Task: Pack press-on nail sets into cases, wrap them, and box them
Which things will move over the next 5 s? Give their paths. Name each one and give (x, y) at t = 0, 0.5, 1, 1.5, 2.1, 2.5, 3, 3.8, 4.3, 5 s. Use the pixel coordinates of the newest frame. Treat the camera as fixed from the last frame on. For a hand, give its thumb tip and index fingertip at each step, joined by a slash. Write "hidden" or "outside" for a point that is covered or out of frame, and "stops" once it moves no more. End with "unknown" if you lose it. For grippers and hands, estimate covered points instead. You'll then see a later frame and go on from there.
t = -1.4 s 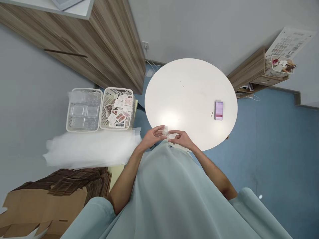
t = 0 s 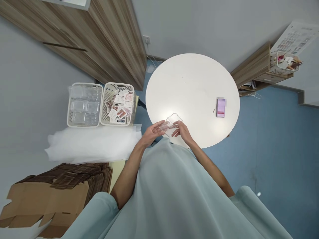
clear hinged plastic case: (171, 125) (170, 129) (150, 128) (142, 131) (159, 124) (167, 122) (169, 124) (168, 128) (168, 132) (169, 129)
card of reddish press-on nails: hidden (173, 132) (173, 132) (163, 127) (172, 119) (167, 129) (168, 132) (167, 137) (168, 136) (169, 131)
left hand: (166, 132)/(166, 120) (165, 129)/(164, 118) (147, 130)/(145, 121) (139, 133)/(136, 125) (154, 125)/(154, 118) (162, 124)/(162, 118) (164, 126)/(164, 119) (163, 130)/(164, 123) (161, 125)/(165, 124) (164, 125)/(164, 120)
right hand: (178, 120)/(174, 125) (172, 125)/(172, 130) (165, 125)/(166, 122) (166, 129)/(167, 123) (177, 119)/(179, 117) (172, 127)/(172, 124) (171, 130)/(171, 127) (173, 115)/(173, 119) (174, 133)/(175, 130) (173, 134)/(175, 134)

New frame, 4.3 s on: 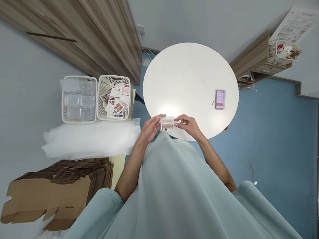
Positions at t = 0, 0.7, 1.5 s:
clear hinged plastic case: (167, 123) (168, 121) (162, 117)
card of reddish press-on nails: (167, 126) (169, 121) (161, 117)
left hand: (160, 116)/(164, 116) (163, 117)/(163, 112) (161, 120)/(157, 117)
right hand: (174, 123)/(174, 121) (172, 125)/(174, 126) (165, 121)/(167, 121)

